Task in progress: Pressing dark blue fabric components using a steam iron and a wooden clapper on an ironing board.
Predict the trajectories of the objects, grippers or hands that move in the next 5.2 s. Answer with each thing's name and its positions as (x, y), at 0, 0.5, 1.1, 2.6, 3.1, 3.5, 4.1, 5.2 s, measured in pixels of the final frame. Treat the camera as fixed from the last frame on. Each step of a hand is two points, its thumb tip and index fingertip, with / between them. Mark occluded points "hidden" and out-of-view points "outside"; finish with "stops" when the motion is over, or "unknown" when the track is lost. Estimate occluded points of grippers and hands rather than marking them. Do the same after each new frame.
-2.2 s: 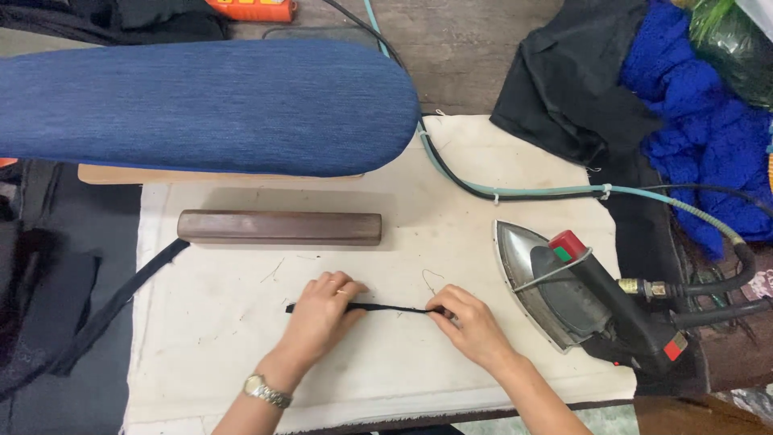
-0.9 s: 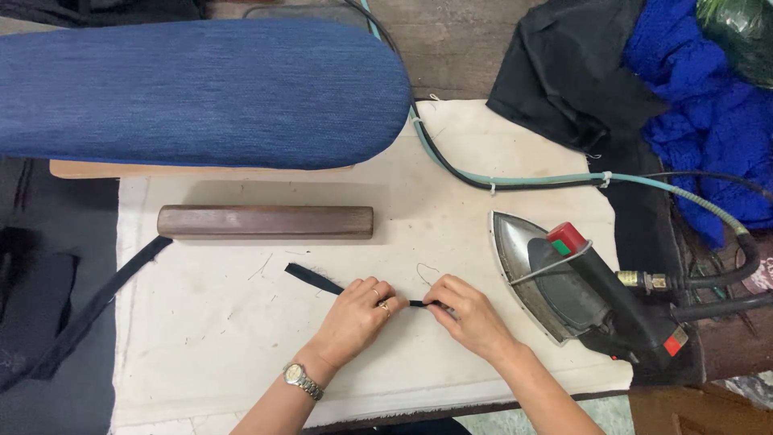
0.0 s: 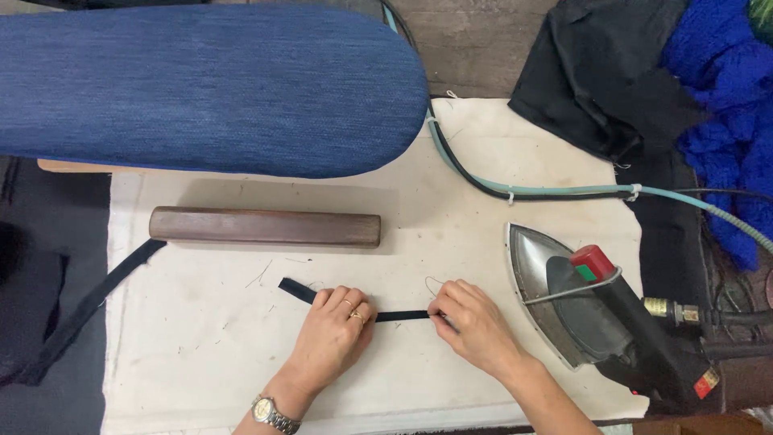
short narrow dark blue fabric strip: (382, 317) (422, 358) (429, 341) (337, 336) (452, 369) (417, 384) (418, 388) (425, 379)
left hand: (368, 314)/(366, 318) (416, 362)/(418, 364) (420, 360)/(411, 369) (281, 278)/(281, 257) (436, 411)/(436, 389) (414, 367)/(408, 351) (414, 369)/(418, 360) (418, 374)/(421, 365)
right hand: (435, 316)/(435, 316) (438, 358)/(427, 358) (440, 354)/(450, 355) (430, 383)/(416, 366) (432, 369)/(416, 365) (435, 387)/(436, 385) (460, 372)/(446, 375) (452, 377)/(443, 376)

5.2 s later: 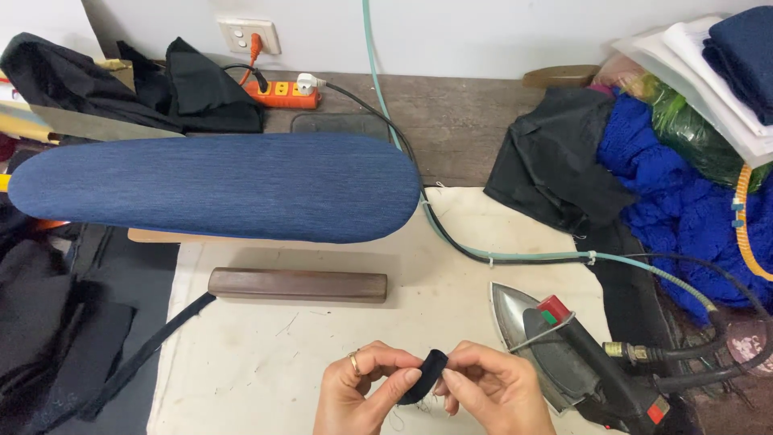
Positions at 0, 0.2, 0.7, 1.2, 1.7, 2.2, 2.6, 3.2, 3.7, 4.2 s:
short narrow dark blue fabric strip: (424, 378) (424, 379) (427, 375) (427, 373) (430, 383) (430, 382) (434, 373) (394, 390) (399, 389) (401, 384)
left hand: (419, 372)/(421, 367) (419, 374)/(422, 368) (421, 369)/(426, 361) (424, 384)/(429, 365) (430, 398)/(436, 375) (426, 389)/(431, 384) (431, 385)/(436, 381) (418, 378)/(424, 384) (422, 387)/(419, 385) (402, 406)/(409, 394)
right hand: (443, 377)/(437, 377) (445, 377)/(440, 378) (439, 380)/(445, 383) (434, 384)/(440, 391) (437, 392)/(446, 399) (437, 395)/(446, 405) (436, 385)/(450, 398) (439, 384)/(438, 363) (434, 379)/(439, 384) (445, 378)/(452, 382)

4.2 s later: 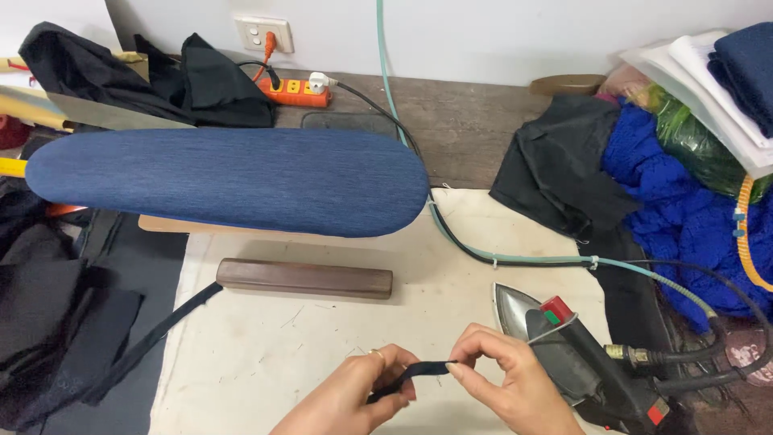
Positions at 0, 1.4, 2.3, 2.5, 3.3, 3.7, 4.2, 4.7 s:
short narrow dark blue fabric strip: (408, 372) (406, 378) (401, 370) (411, 368) (411, 366) (383, 369) (376, 364) (376, 368)
left hand: (408, 394)/(416, 382) (431, 381)/(438, 382) (391, 373)/(388, 377) (404, 370)/(396, 375) (410, 369)/(401, 372) (377, 374)/(374, 370) (362, 356)/(362, 362) (360, 368)/(361, 370)
right hand: (451, 367)/(458, 371) (451, 372)/(460, 378) (417, 373)/(422, 382) (428, 372)/(433, 382) (438, 386)/(431, 363) (435, 403)/(427, 368) (433, 399)/(427, 368) (430, 399)/(426, 368)

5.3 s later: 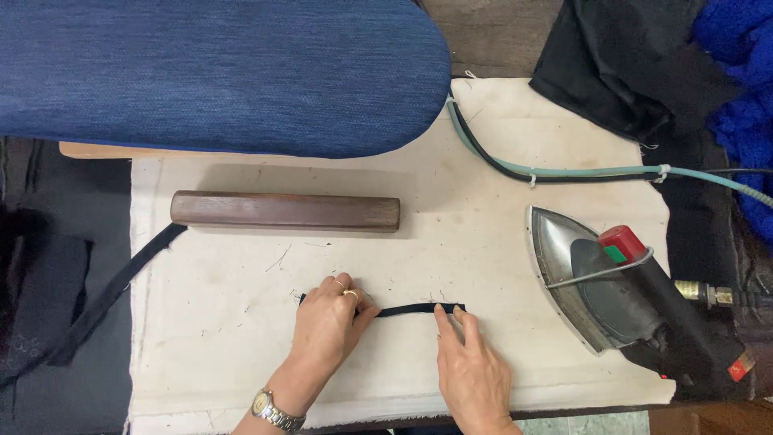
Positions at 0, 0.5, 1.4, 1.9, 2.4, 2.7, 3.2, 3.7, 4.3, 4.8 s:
short narrow dark blue fabric strip: (384, 312) (386, 307) (350, 301) (418, 308) (401, 308) (403, 309) (400, 317) (402, 306) (395, 310) (392, 313)
left hand: (374, 310)/(356, 317) (375, 300)/(367, 300) (403, 308)/(417, 306) (396, 310)/(403, 311) (385, 308)/(391, 309) (387, 307)/(392, 309) (391, 319)/(391, 320) (386, 303)/(390, 306) (387, 307)/(383, 314) (386, 311)/(385, 311)

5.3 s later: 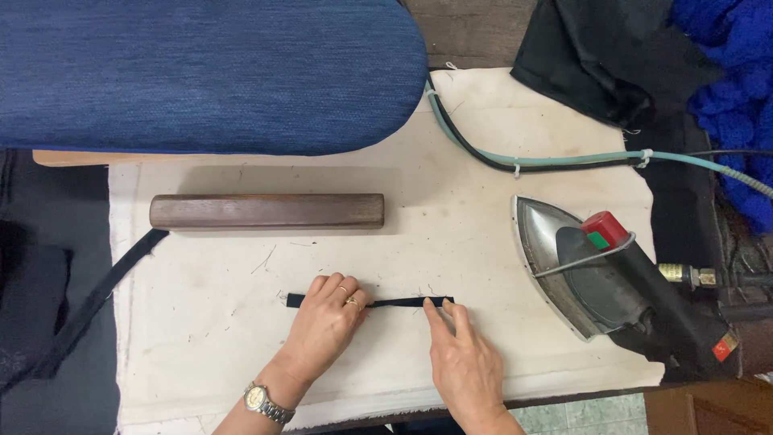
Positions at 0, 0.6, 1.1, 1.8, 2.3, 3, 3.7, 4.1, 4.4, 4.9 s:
short narrow dark blue fabric strip: (376, 303) (390, 303) (403, 303) (399, 302) (405, 302) (399, 303) (398, 301) (370, 300) stops
left hand: (367, 299)/(361, 307) (383, 298)/(376, 303) (390, 302)/(391, 305) (408, 301)/(388, 306) (394, 298)/(376, 308) (391, 304)/(377, 300) (377, 301)/(390, 301) (398, 340)/(394, 327) (405, 350)/(403, 307) (422, 349)/(438, 303)
right hand: (441, 338)/(431, 302) (441, 340)/(430, 303) (441, 337)/(430, 302) (441, 339)/(430, 302) (440, 339)/(430, 302) (442, 343)/(430, 303) (439, 342)/(431, 305) (437, 341)/(430, 304) (436, 339)/(430, 304) (447, 342)/(439, 324)

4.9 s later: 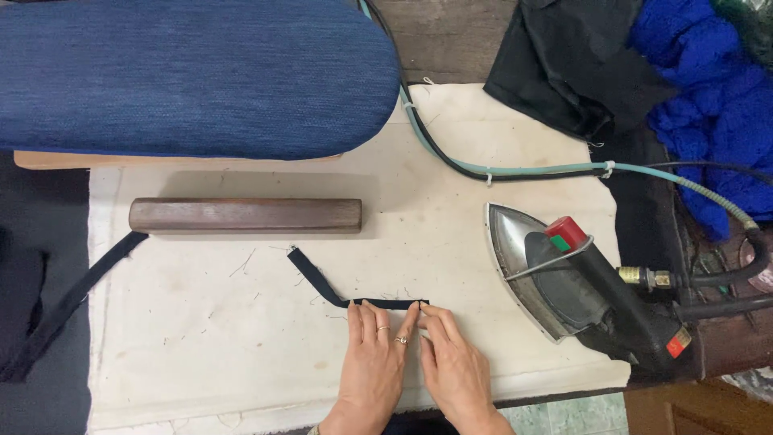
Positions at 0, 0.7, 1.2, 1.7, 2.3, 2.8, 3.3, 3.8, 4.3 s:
steam iron with black handle and red button: (577, 284) (569, 294) (533, 350) (520, 338) (483, 324) stops
left hand: (400, 351)/(416, 305) (400, 351)/(418, 306) (401, 347)/(418, 303) (387, 346)/(387, 303) (337, 339)/(353, 321) (304, 303)/(304, 295) (334, 312)/(331, 305) (326, 298)/(324, 305) (322, 308)/(343, 305)
right hand: (424, 343)/(416, 325) (546, 276)/(562, 289) (503, 358)/(532, 342) (488, 357)/(528, 341) (441, 353)/(493, 330) (445, 342)/(483, 328) (447, 343)/(481, 321) (452, 346)/(491, 327) (453, 347)/(490, 329)

